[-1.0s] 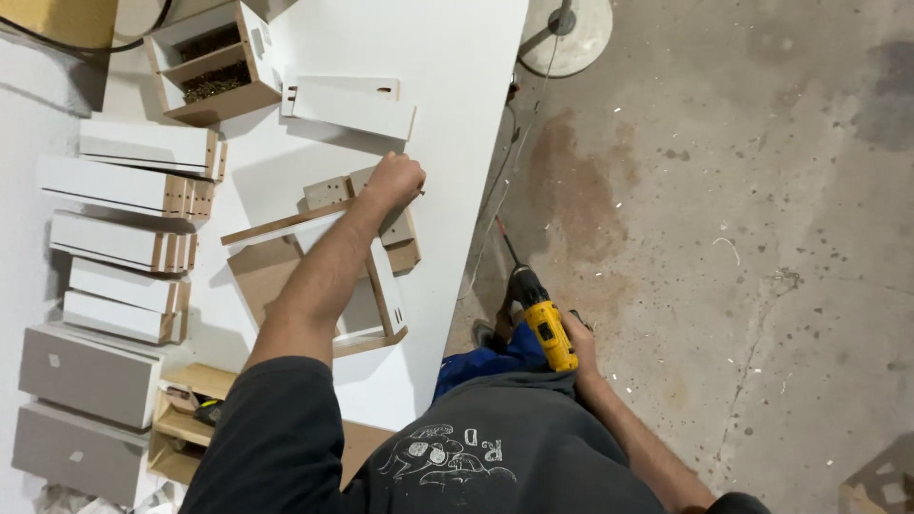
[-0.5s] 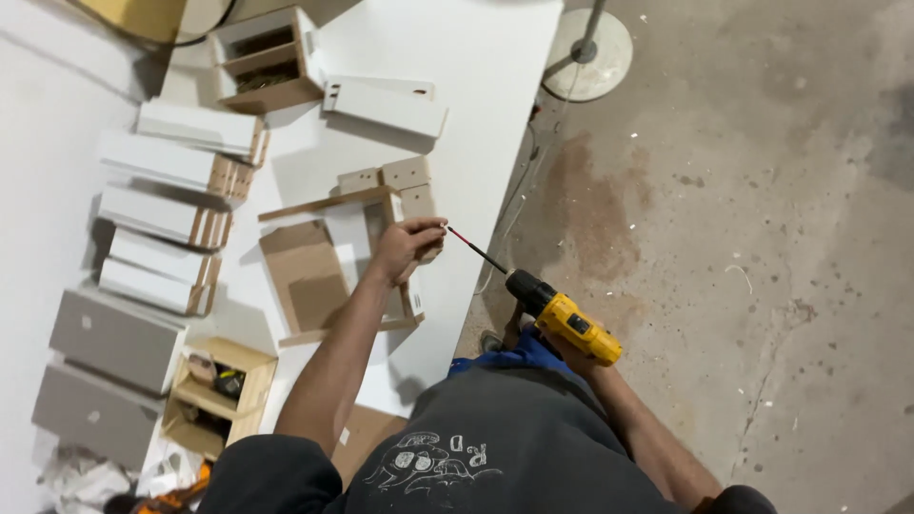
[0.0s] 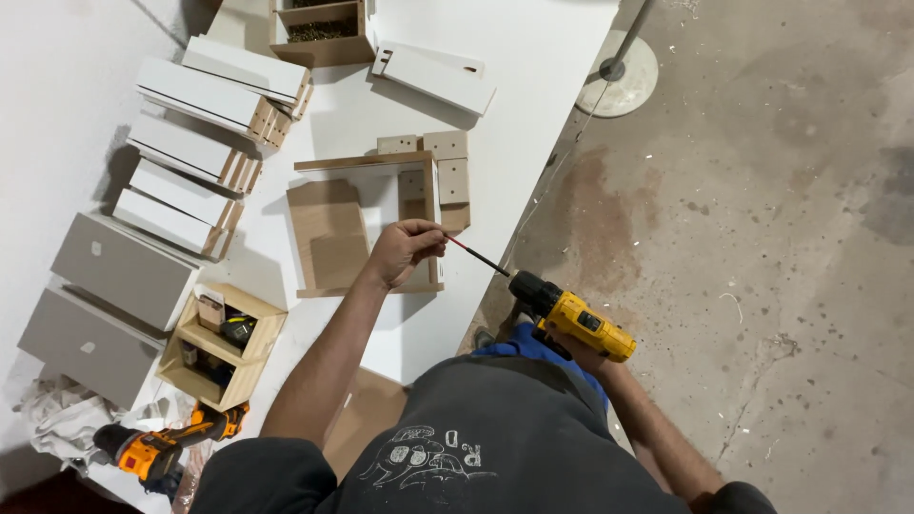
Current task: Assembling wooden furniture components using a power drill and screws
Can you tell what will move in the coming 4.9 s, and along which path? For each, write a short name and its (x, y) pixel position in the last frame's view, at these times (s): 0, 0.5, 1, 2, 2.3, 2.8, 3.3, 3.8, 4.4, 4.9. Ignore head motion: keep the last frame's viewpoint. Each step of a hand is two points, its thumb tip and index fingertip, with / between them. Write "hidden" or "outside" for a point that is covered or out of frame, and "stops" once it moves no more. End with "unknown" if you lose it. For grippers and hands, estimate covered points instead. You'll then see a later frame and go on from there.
yellow cordless drill: (574, 317) (578, 324) (522, 323) (478, 273) (478, 266) (472, 260) (464, 260) (462, 255) (463, 245) (464, 242)
small screw: (444, 236) (440, 249) (466, 208) (440, 174) (438, 177) (436, 170) (435, 176) (434, 187) hidden hidden
left hand: (440, 236)/(443, 229) (440, 247)/(441, 242) (467, 199)/(471, 205) (442, 171)/(436, 136) (441, 169)/(439, 145) (438, 171)/(433, 146) (437, 171)/(425, 150) stops
right hand: (549, 330)/(549, 327) (549, 337)/(552, 336) (523, 330)/(519, 296) (492, 271)/(486, 265) (492, 264)/(486, 258) (486, 260)/(480, 255) (481, 266)/(478, 261) (480, 262)/(478, 261) (476, 253)/(481, 259) (475, 250)/(482, 258)

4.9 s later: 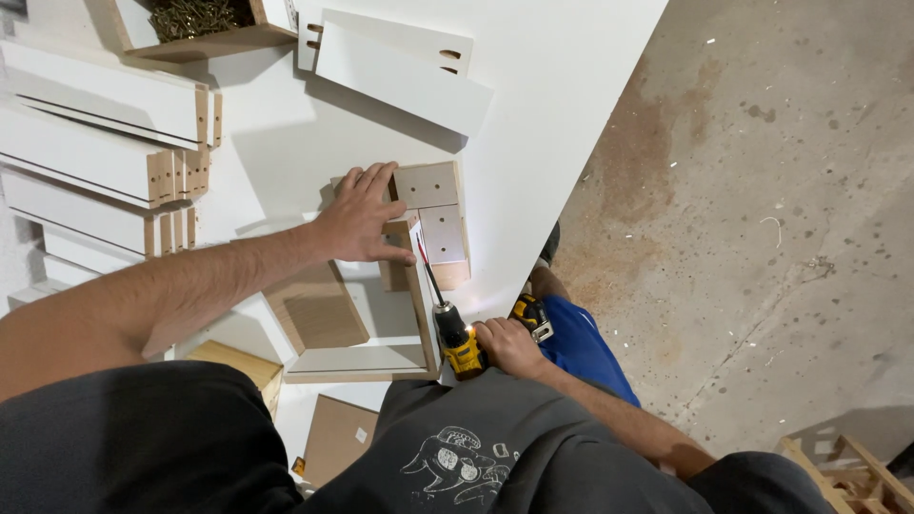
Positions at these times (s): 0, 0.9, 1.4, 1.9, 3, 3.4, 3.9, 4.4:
yellow cordless drill: (458, 346) (457, 342) (458, 345) (478, 396) outside outside outside outside
left hand: (414, 265)/(394, 218) (414, 265)/(395, 220) (413, 268)/(396, 218) (413, 268)/(395, 216) (439, 217)/(426, 223) (436, 229)/(426, 229) (422, 245)/(417, 240) (420, 238)/(426, 229)
right hand: (474, 329)/(483, 336) (473, 327)/(483, 334) (476, 327)/(476, 323) (506, 368)/(496, 356) (524, 4)/outside (566, 39)/outside (383, 251)/(381, 216) (385, 261)/(382, 231)

